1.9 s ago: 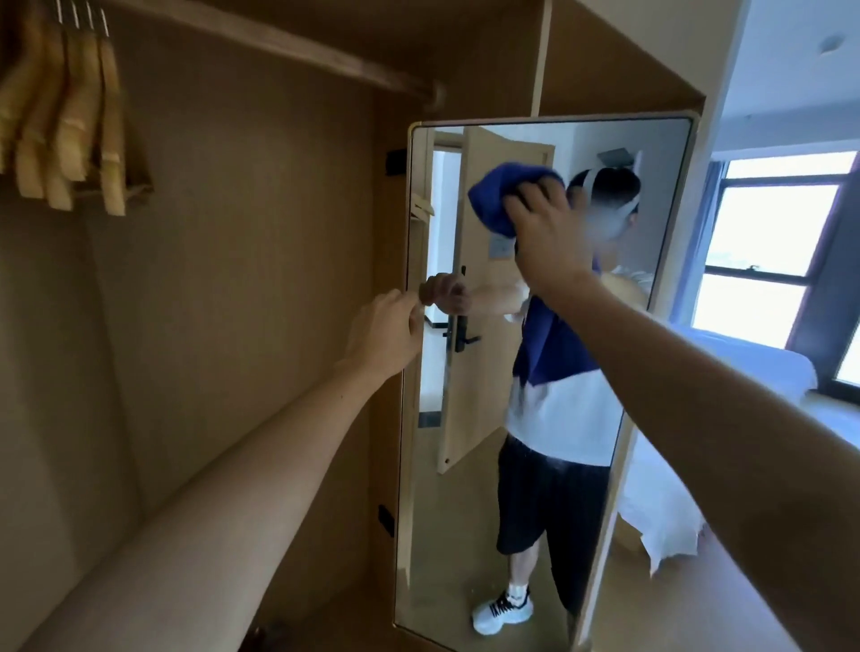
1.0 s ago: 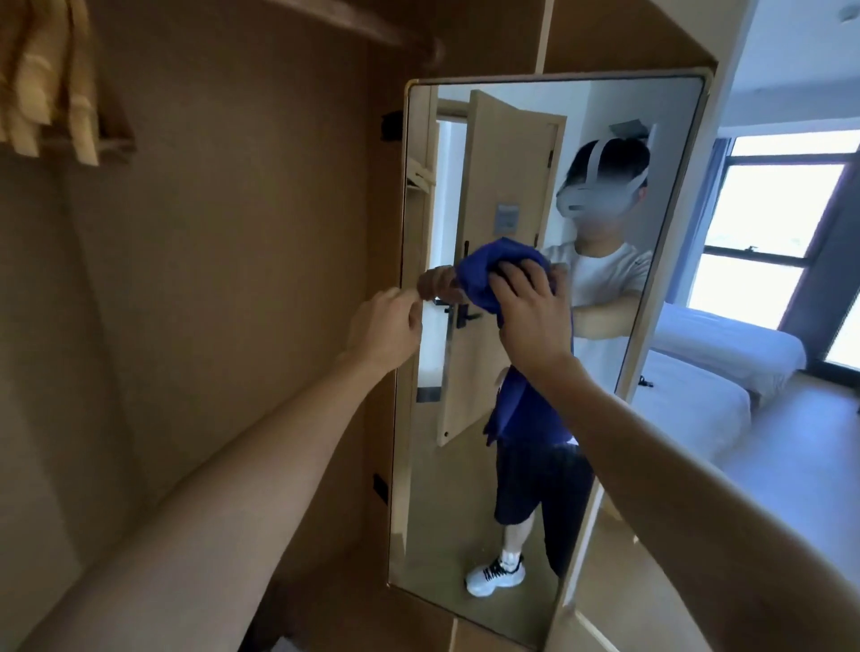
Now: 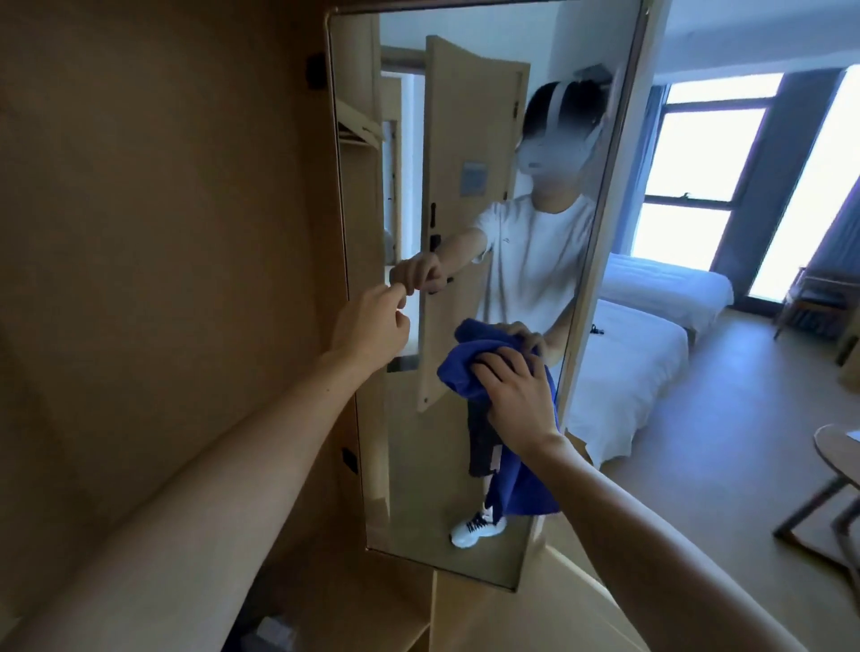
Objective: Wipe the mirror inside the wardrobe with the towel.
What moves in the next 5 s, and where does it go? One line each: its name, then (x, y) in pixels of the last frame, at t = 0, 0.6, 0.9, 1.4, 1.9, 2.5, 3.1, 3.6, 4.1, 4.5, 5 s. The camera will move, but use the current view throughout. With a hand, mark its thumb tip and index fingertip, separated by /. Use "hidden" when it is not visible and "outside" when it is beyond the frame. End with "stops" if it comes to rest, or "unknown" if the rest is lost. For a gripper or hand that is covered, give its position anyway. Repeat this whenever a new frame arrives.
blue towel: (508, 410) (519, 377) (550, 236) (481, 404) (478, 275) (436, 471) (403, 434) (419, 437) (433, 494) (459, 443) (443, 408)
full-length framed mirror: (468, 302) (456, 314) (461, 314) (458, 306) (457, 288) (452, 291) (450, 309) (462, 311) (462, 311) (469, 303) (468, 298)
left hand: (401, 312)/(402, 313) (413, 284)/(415, 283) (409, 272)/(414, 264) (408, 316)/(402, 323) (394, 330)/(393, 333) (371, 427)/(370, 432) (338, 436)/(338, 441) (350, 425)/(353, 430) (354, 438)/(354, 440) (364, 393)/(367, 390) (365, 348)/(364, 344)
right hand: (495, 399)/(478, 371) (520, 362)/(509, 333) (569, 206)/(565, 169) (483, 418)/(472, 386) (492, 252)/(490, 217) (438, 464)/(424, 440) (402, 430)/(387, 400) (438, 391)/(425, 367) (424, 467)/(413, 447) (463, 383)/(458, 348) (449, 352)/(438, 338)

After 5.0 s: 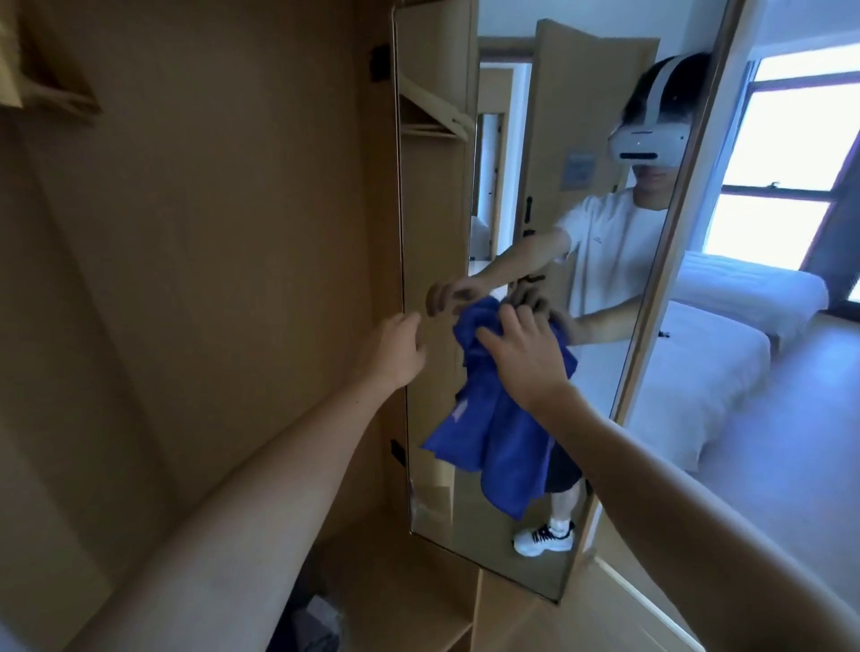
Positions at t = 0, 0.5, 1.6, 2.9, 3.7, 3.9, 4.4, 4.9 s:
blue towel: (500, 410) (503, 418) (494, 350) (476, 401) (470, 424) (459, 391) (465, 483) (480, 472)
full-length framed mirror: (531, 296) (533, 300) (522, 313) (523, 302) (518, 312) (517, 312) (522, 317) (516, 325)
left hand: (421, 344)/(420, 339) (403, 316)/(409, 310) (395, 283)/(403, 291) (396, 292)/(394, 285) (396, 304)/(406, 313) (397, 305)/(407, 314) (401, 334)/(403, 338) (395, 415)/(389, 421)
right hand: (508, 351)/(497, 337) (509, 371)/(496, 350) (545, 281)/(558, 255) (465, 398)/(450, 369) (470, 402)/(466, 362) (476, 363)/(475, 324) (465, 471)/(458, 429) (455, 468)/(439, 440)

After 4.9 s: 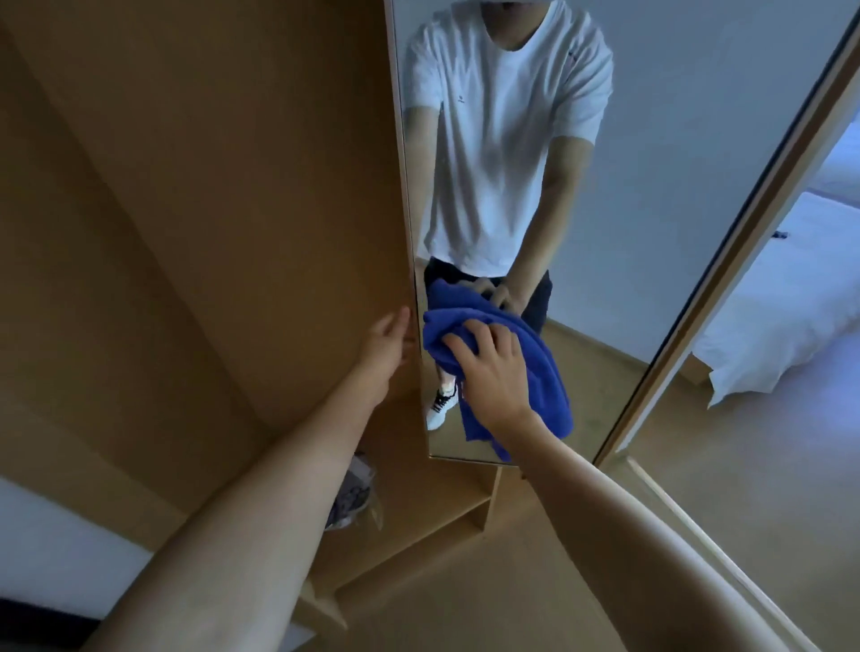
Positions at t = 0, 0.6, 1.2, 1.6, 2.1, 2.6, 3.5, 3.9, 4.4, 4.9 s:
blue towel: (500, 376) (459, 367) (521, 428) (574, 370) (618, 287) (573, 349) (560, 335) (565, 264) (519, 335) (561, 83)
full-length framed mirror: (571, 202) (563, 217) (559, 222) (551, 185) (554, 168) (546, 182) (549, 168) (555, 156) (562, 152) (565, 159)
left hand: (407, 306)/(404, 312) (409, 319)/(412, 319) (408, 328)/(413, 325) (422, 328)/(417, 325) (436, 308)/(413, 312) (432, 319)/(412, 315) (428, 329)/(414, 317) (421, 328)/(413, 319) (411, 315)/(412, 308) (398, 181)/(405, 175)
right hand: (472, 369)/(456, 337) (469, 343)/(457, 308) (520, 423)/(517, 381) (590, 347)/(587, 298) (633, 258)/(634, 202) (587, 319)/(586, 270) (569, 295)/(568, 246) (569, 220)/(560, 171) (515, 299)/(501, 261) outside

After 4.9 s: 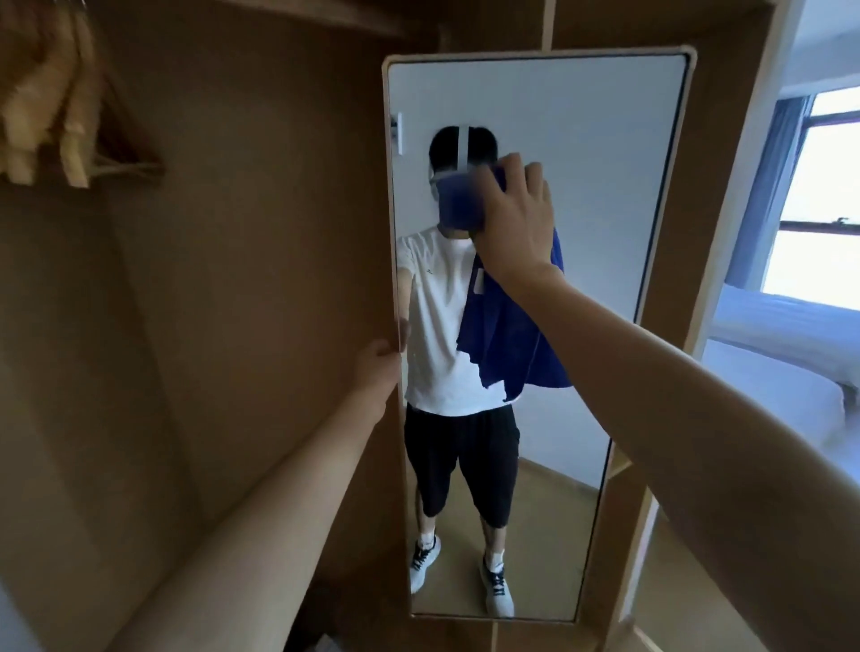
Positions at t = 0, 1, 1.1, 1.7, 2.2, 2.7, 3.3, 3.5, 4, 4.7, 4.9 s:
blue towel: (508, 302) (495, 249) (492, 281) (588, 319) (591, 306) (531, 491) (489, 508) (470, 546) (435, 511) (425, 524) (429, 602)
full-length framed mirror: (517, 343) (521, 345) (518, 347) (508, 354) (505, 347) (502, 324) (501, 367) (503, 390) (504, 414) (500, 429) (502, 438)
left hand: (401, 355)/(407, 352) (387, 349)/(402, 346) (389, 347)/(402, 342) (394, 352)/(397, 347) (402, 364)/(404, 366) (403, 429)/(407, 424) (398, 477)/(403, 461) (395, 494)/(395, 471) (392, 506)/(400, 492) (389, 538)/(401, 531) (392, 550)/(402, 529)
right hand: (497, 228)/(482, 185) (454, 184)/(438, 143) (462, 224)/(448, 187) (585, 260)/(597, 219) (603, 256)/(608, 207) (529, 468)/(520, 426) (457, 506)/(449, 481) (454, 556)/(443, 524) (437, 513)/(431, 483) (426, 534)/(430, 503) (432, 606)/(439, 567)

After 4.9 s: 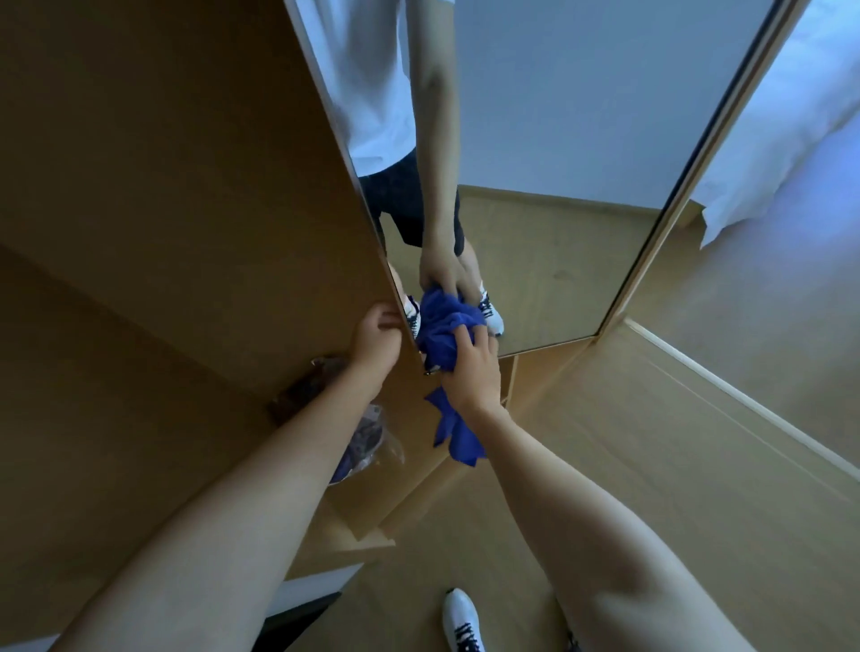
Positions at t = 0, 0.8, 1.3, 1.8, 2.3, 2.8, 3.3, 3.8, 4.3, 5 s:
blue towel: (450, 370) (540, 358) (502, 352) (627, 223) (550, 285) (493, 163) hidden hidden outside outside
full-length framed mirror: (524, 148) (500, 164) (492, 155) (491, 86) (506, 38) outside outside outside outside outside
left hand: (393, 332)/(400, 306) (400, 334)/(401, 308) (398, 335)/(395, 308) (406, 322)/(409, 303) (392, 304)/(401, 288) (367, 234)/(373, 221) outside outside outside outside
right hand: (454, 373)/(454, 333) (565, 349)/(564, 322) (517, 345)/(525, 330) (654, 204)/(661, 190) (584, 249)/(595, 221) (515, 47)/outside unknown

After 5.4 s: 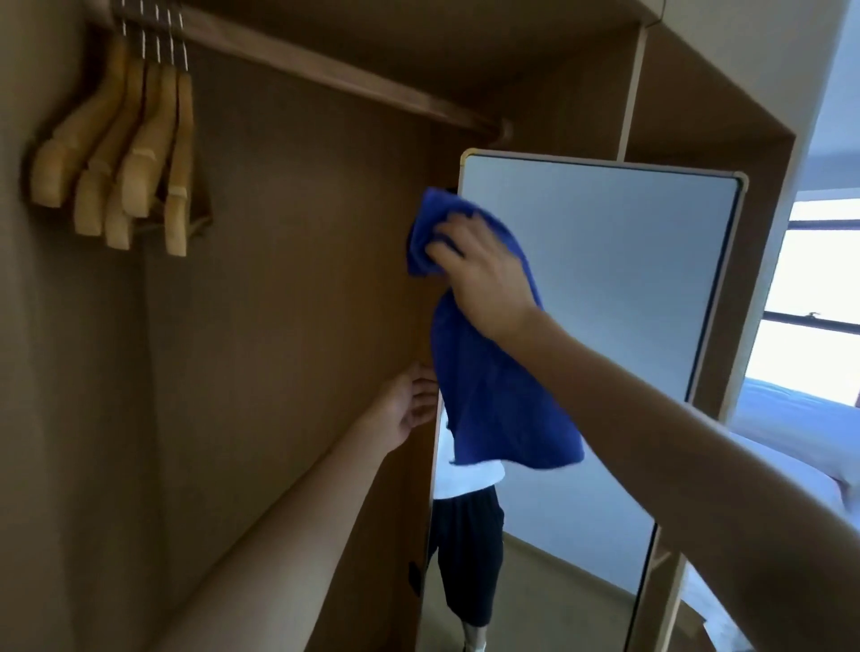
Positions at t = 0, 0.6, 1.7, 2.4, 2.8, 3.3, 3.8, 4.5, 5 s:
blue towel: (490, 350) (511, 361) (477, 491) (445, 563) (478, 651) (418, 617) outside outside outside
full-length framed mirror: (564, 423) (565, 420) (574, 427) (573, 405) (561, 419) (551, 439) (536, 472) (523, 511) (540, 524)
left hand: (419, 363)/(440, 377) (411, 369)/(441, 383) (424, 319)/(444, 323) (426, 369)/(439, 374) (424, 392)/(438, 392) (423, 435)/(433, 434) (421, 462)/(431, 460) (428, 491)/(438, 492) (413, 584)/(426, 586)
right hand: (457, 266)/(442, 252) (427, 321)/(434, 316) (445, 400)/(424, 377) (416, 497)/(408, 485) (410, 646)/(404, 623) (402, 604)/(401, 591) outside outside outside

